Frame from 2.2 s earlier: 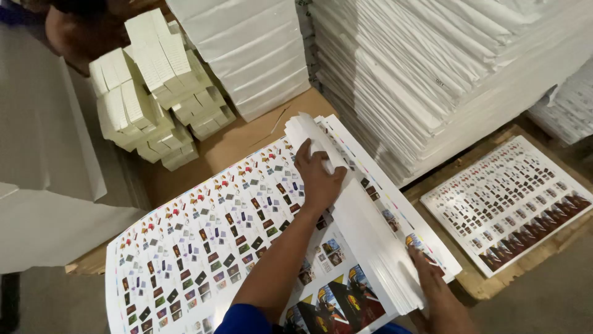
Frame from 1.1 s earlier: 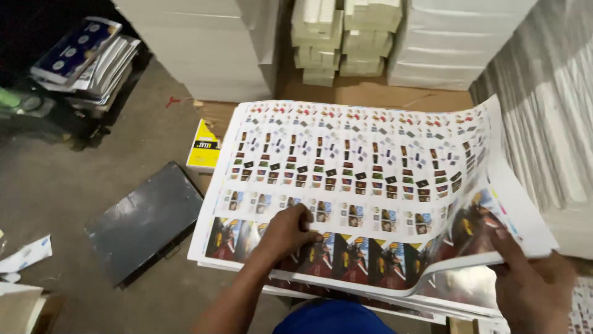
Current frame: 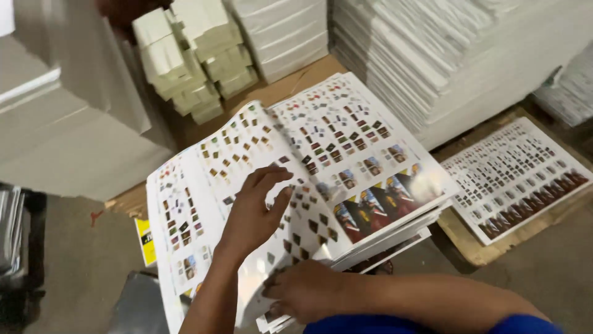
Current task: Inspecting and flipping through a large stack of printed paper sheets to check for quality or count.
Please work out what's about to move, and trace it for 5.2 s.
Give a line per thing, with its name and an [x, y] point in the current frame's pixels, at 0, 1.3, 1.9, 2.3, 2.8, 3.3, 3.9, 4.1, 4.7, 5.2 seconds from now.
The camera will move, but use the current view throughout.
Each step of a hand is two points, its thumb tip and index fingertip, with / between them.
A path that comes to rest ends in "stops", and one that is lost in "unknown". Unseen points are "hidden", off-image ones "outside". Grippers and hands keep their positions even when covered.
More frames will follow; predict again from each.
first batch of printed sheets: [236, 204] [235, 179] stops
second batch of printed sheets: [357, 158] [354, 156] [384, 148] [374, 147] [360, 163] [346, 157] [343, 160] [346, 169] [347, 163] [347, 162]
left hand: [288, 193]/[290, 176] [328, 163]/[326, 154] [314, 161]/[311, 151] [328, 162]/[329, 155] [349, 126]/[344, 145] [317, 105]/[342, 138] [340, 122]/[341, 143] [338, 162]/[337, 148] [329, 105]/[345, 140] [359, 120]/[347, 144]
right hand: [277, 309]/[268, 294] [439, 195]/[446, 190] [420, 163]/[420, 174] [418, 174]/[421, 177] [430, 190]/[435, 192] [408, 219]/[400, 206] [423, 200]/[421, 194] [426, 188]/[443, 208] [414, 214]/[414, 209] [416, 223]/[414, 214]

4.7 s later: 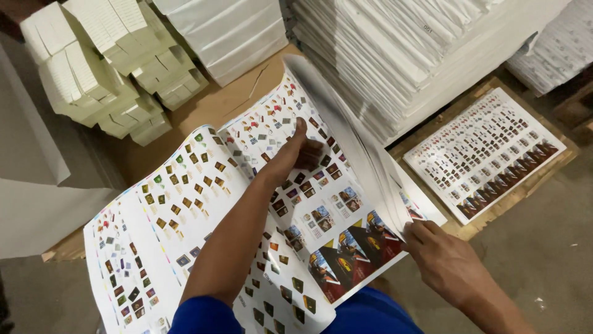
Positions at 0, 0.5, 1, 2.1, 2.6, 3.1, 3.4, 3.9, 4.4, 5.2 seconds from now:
left hand: [296, 120]/[322, 151] [334, 140]/[325, 155] [333, 139]/[320, 154] [332, 138]/[315, 157] [332, 141]/[315, 148] [333, 146]/[327, 123] [326, 133]/[328, 145] [334, 122]/[326, 144] [334, 123]/[322, 148] [333, 124]/[320, 147]
right hand: [405, 249]/[406, 238] [408, 255]/[406, 241] [406, 258]/[405, 241] [411, 255]/[403, 238] [404, 250]/[403, 236] [414, 239]/[418, 231] [417, 230]/[424, 233] [398, 257]/[398, 242] [407, 255]/[400, 242] [402, 255]/[401, 232]

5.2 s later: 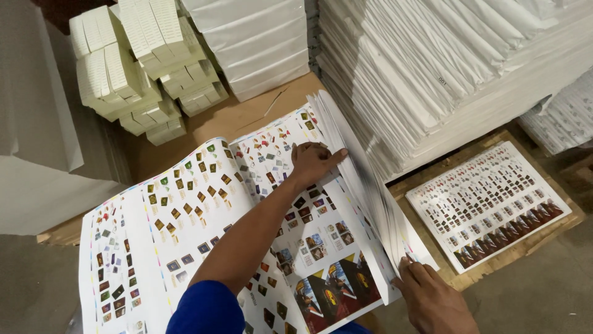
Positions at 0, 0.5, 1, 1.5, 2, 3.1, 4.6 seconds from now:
left hand: [345, 154]/[329, 173] [333, 155]/[332, 162] [346, 152]/[331, 168] [346, 153]/[332, 169] [338, 159]/[321, 127] [345, 151]/[330, 168] [343, 148]/[328, 166]
right hand: [398, 291]/[399, 267] [407, 273]/[411, 254] [398, 290]/[399, 263] [398, 289]/[399, 264] [401, 283]/[405, 257] [399, 290]/[397, 271] [401, 291]/[393, 280]

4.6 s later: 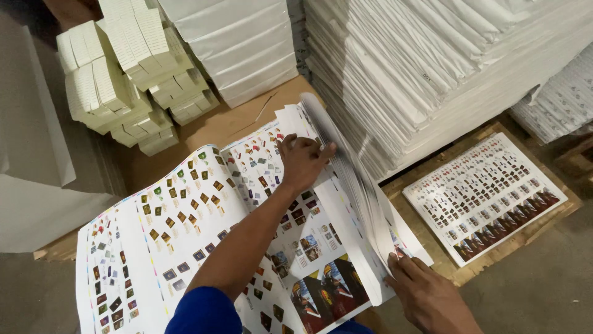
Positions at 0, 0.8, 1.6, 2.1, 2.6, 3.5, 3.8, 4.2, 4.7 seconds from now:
left hand: [334, 149]/[321, 168] [337, 155]/[320, 170] [326, 140]/[325, 169] [337, 152]/[321, 166] [336, 154]/[319, 169] [324, 164]/[316, 124] [326, 149]/[326, 165] [339, 154]/[322, 168] [340, 156]/[321, 168]
right hand: [397, 290]/[389, 278] [398, 290]/[392, 270] [394, 284]/[393, 260] [391, 287]/[390, 262] [395, 289]/[391, 273] [422, 254]/[422, 266] [401, 285]/[396, 264] [393, 288]/[392, 265] [395, 286]/[394, 265]

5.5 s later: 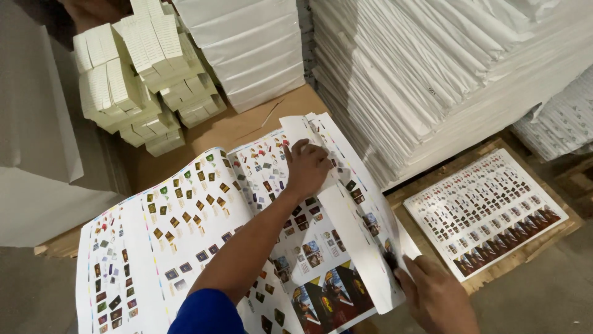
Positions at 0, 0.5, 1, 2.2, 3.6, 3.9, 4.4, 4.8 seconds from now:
left hand: [328, 162]/[327, 159] [338, 159]/[323, 165] [338, 160]/[320, 176] [336, 150]/[324, 180] [326, 165]/[314, 142] [326, 151]/[326, 174] [338, 156]/[319, 174] [337, 157]/[318, 174]
right hand: [400, 276]/[403, 261] [391, 293]/[388, 273] [393, 292]/[391, 272] [394, 296]/[388, 274] [400, 272]/[409, 263] [396, 282]/[398, 262] [391, 294]/[387, 271] [393, 294]/[387, 270]

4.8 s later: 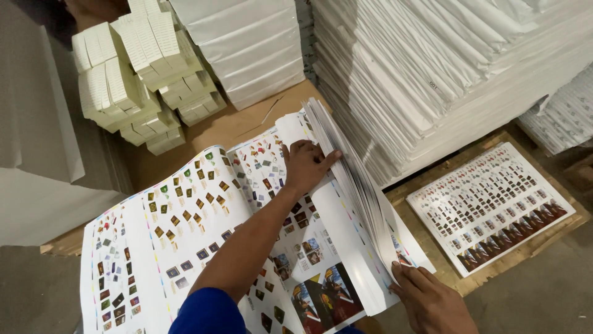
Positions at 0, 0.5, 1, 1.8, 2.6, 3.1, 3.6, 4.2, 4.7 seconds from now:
left hand: [340, 155]/[321, 172] [336, 159]/[322, 171] [328, 156]/[325, 163] [337, 155]/[320, 170] [329, 157]/[322, 166] [327, 161]/[330, 173] [336, 151]/[320, 173] stops
right hand: [397, 293]/[391, 269] [399, 288]/[398, 263] [398, 288]/[395, 263] [397, 291]/[392, 270] [390, 295]/[383, 272] [409, 272]/[409, 254] [395, 296]/[390, 272] stops

